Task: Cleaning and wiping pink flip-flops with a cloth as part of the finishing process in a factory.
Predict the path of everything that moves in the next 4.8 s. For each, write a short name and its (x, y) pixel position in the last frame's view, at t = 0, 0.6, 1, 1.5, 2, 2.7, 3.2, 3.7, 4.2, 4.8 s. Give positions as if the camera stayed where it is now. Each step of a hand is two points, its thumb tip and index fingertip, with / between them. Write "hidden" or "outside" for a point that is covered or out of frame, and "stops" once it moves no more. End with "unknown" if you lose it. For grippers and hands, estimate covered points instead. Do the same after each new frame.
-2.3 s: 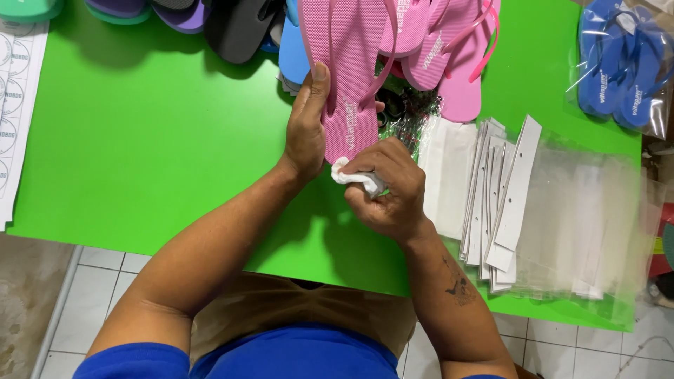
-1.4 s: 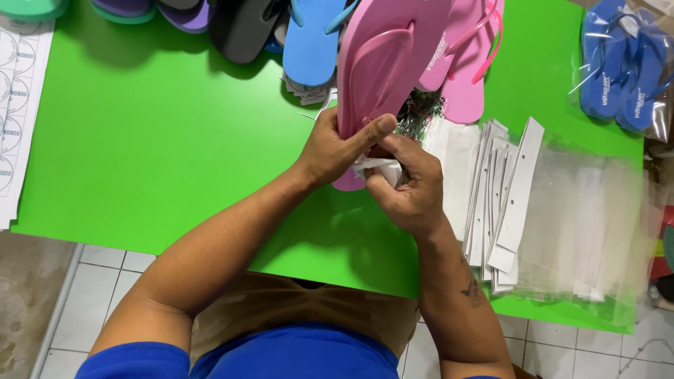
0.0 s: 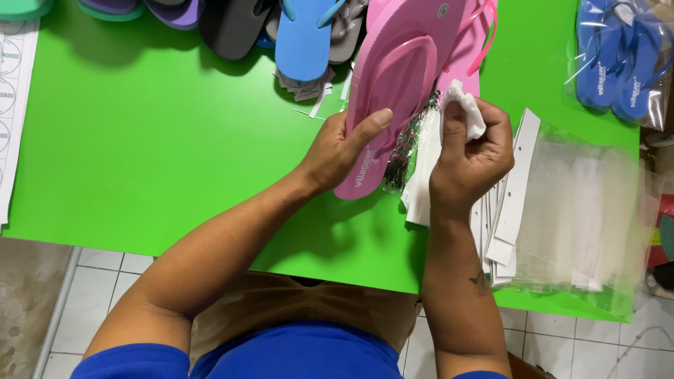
pink flip-flop: (392, 82) (373, 71) (372, 70) (356, 63) (371, 70) (380, 85) (375, 98) (389, 146) (384, 143) (357, 95)
white wiping cloth: (463, 108) (383, 134) (382, 137) (423, 108) (408, 120) (417, 110) (427, 117) (487, 97) (474, 98) (395, 123)
left hand: (379, 117)/(385, 139) (362, 108)/(374, 114) (361, 105)/(374, 114) (379, 106)/(388, 101) (372, 88)/(384, 100) (369, 92)/(388, 108) (389, 105)/(371, 95) (396, 156)/(390, 131) (391, 148)/(384, 126) (365, 96)/(357, 68)
right hand: (451, 103)/(460, 102) (373, 130)/(379, 128) (370, 141)/(373, 129) (425, 113)/(428, 107) (393, 126)/(404, 122) (404, 119)/(417, 100) (423, 118)/(432, 105) (480, 97)/(491, 88) (464, 101)/(479, 93) (388, 131)/(397, 116)

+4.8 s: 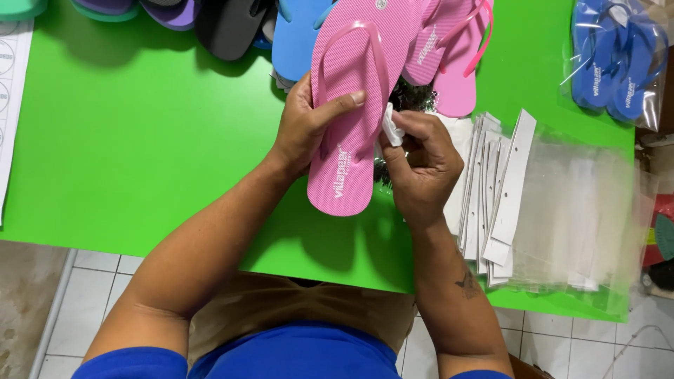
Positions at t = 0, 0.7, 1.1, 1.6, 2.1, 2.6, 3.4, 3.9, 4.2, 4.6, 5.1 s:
pink flip-flop: (354, 97) (302, 67) (365, 115) (361, 184) (363, 160) (367, 128) (311, 64) (328, 74) (325, 65) (326, 54) (389, 164)
white wiping cloth: (392, 125) (379, 154) (455, 121) (446, 130) (475, 113) (445, 110) (371, 160) (410, 145) (419, 141) (422, 128) (489, 122)
left hand: (361, 98)/(353, 71) (294, 54)/(288, 41) (361, 119)/(369, 68) (373, 185)/(405, 154) (372, 155)/(394, 117) (368, 120)/(373, 80) (304, 45)/(278, 10) (324, 73)/(305, 29) (330, 74)/(294, 33) (269, 52)/(315, 58) (316, 56)/(387, 141)
right hand: (385, 133)/(393, 118) (377, 160)/(382, 149) (453, 132)/(464, 120) (449, 139)/(444, 125) (472, 126)/(473, 116) (443, 118)/(455, 110) (372, 170)/(374, 159) (416, 151)/(419, 141) (426, 144)/(431, 126) (420, 127)/(432, 119) (492, 127)/(498, 118)

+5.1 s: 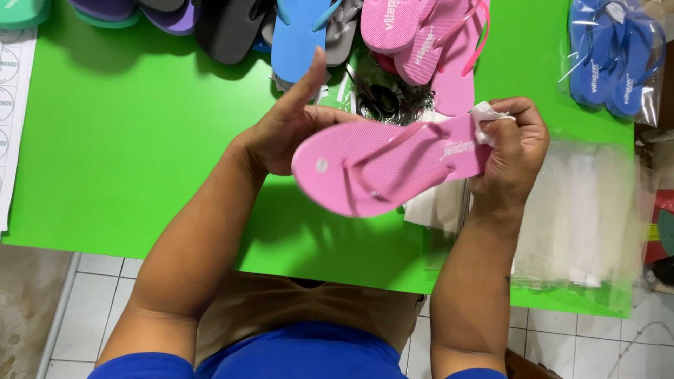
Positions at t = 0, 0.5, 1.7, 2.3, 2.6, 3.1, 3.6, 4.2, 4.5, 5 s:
pink flip-flop: (390, 163) (355, 199) (351, 184) (355, 151) (355, 144) (347, 120) (326, 94) (281, 73) (272, 66) (265, 64)
white wiping cloth: (488, 120) (465, 110) (442, 115) (424, 110) (427, 110) (397, 130) (393, 141) (376, 149) (361, 160) (334, 175)
left hand: (316, 57)/(387, 140) (381, 178)/(394, 174) (379, 157)/(394, 144) (369, 114)/(371, 105) (371, 108)/(371, 95) (350, 84)/(353, 72) (309, 51)/(306, 39) (237, 42)/(235, 38) (226, 47)/(226, 41) (222, 49)/(223, 45)
right hand: (491, 124)/(496, 115) (457, 117)/(470, 94) (439, 116)/(440, 105) (419, 113)/(430, 102) (423, 114)/(434, 105) (390, 135)/(395, 126) (391, 146)/(391, 139) (374, 158)/(376, 146) (354, 161)/(365, 154) (331, 172)/(323, 167)

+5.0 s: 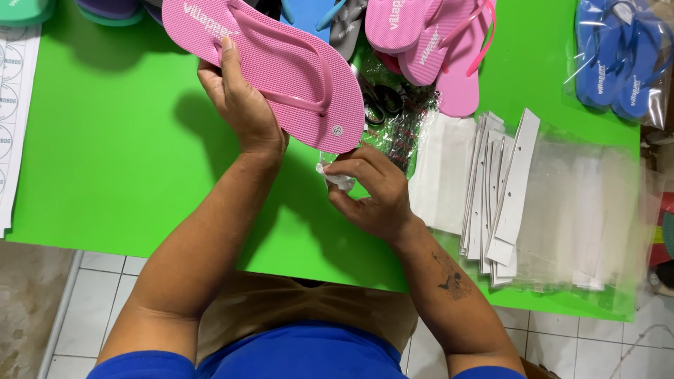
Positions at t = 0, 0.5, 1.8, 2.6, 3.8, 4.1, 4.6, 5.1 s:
pink flip-flop: (269, 63) (327, 54) (366, 100) (377, 111) (387, 165) (382, 168) (392, 158) (378, 138)
white wiping cloth: (337, 176) (399, 150) (432, 115) (411, 123) (481, 109) (465, 112) (493, 107) (444, 112)
left hand: (226, 48)/(227, 44) (304, 60)/(293, 61) (340, 74)/(389, 87) (360, 89)/(385, 108) (398, 130)/(417, 160) (401, 133)/(422, 159) (393, 123)/(416, 149) (378, 103)/(400, 128)
right hand: (334, 173)/(326, 168) (402, 119)/(398, 127) (426, 116)/(443, 105) (412, 120)/(420, 113) (481, 100)/(503, 104) (446, 106)/(473, 105) (483, 94)/(501, 101) (440, 109)/(441, 103)

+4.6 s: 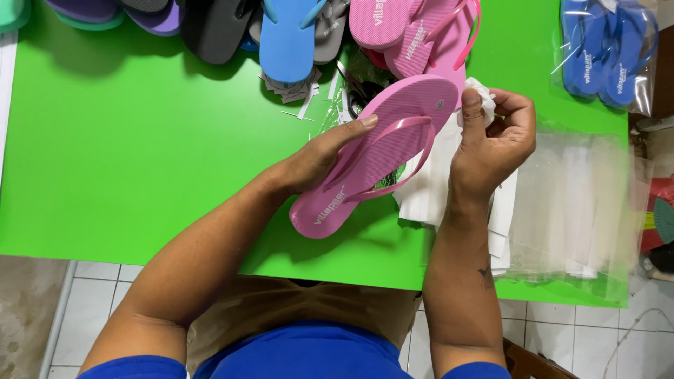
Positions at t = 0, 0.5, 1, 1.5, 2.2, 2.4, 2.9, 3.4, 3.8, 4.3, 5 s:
pink flip-flop: (379, 155) (364, 136) (347, 109) (330, 84) (367, 140) (362, 135) (364, 120) (334, 90) (322, 81) (365, 121) (335, 100)
white wiping cloth: (479, 100) (429, 106) (400, 117) (360, 145) (412, 120) (379, 136) (447, 115) (357, 154) (353, 157) (438, 105) (401, 126)
left hand: (378, 119)/(403, 144) (363, 99)/(387, 125) (319, 74)/(356, 96) (306, 69)/(340, 68) (372, 108)/(392, 93) (371, 104)/(390, 93) (333, 85)/(377, 88) (300, 62)/(329, 38) (311, 62)/(324, 35) (371, 105)/(360, 102) (321, 63)/(302, 21)
right hand: (469, 87)/(487, 94) (426, 104)/(426, 98) (403, 117)/(397, 108) (365, 153)/(352, 140) (416, 123)/(407, 110) (388, 137)/(372, 132) (441, 121)/(443, 108) (359, 156)/(350, 142) (353, 162)/(346, 147) (434, 107)/(442, 97) (405, 131)/(403, 120)

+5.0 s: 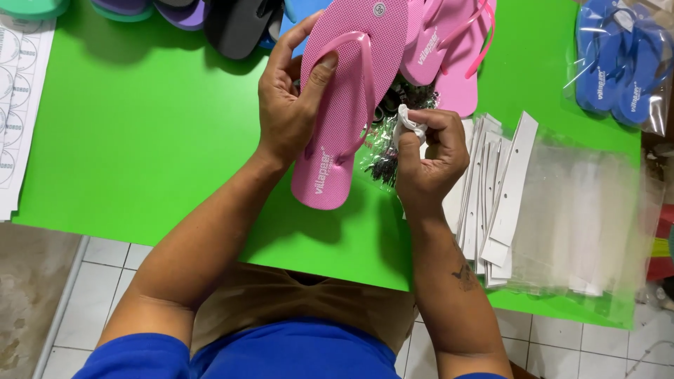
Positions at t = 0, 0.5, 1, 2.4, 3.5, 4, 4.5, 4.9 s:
pink flip-flop: (345, 95) (308, 148) (230, 149) (243, 147) stops
white wiping cloth: (409, 125) (411, 125) (403, 123) (460, 115) (462, 111) (463, 113) (491, 118) (471, 108)
pink flip-flop: (438, 34) (438, 34) (438, 34) (438, 34) (438, 34) (446, 31) (497, 39) (475, 43)
left hand: (334, 60)/(319, 18) (299, 100)/(290, 80) (231, 106)/(191, 75) (428, 129)/(432, 107) (423, 94)/(407, 89) (430, 68)/(401, 73) (463, 93)/(452, 103) (432, 112)/(424, 116)
right hand: (412, 131)/(410, 119) (413, 127)/(411, 119) (401, 127)/(401, 120) (454, 122)/(467, 116) (458, 116)/(470, 106) (464, 116)/(471, 111) (489, 126)/(503, 118) (471, 112)/(487, 109)

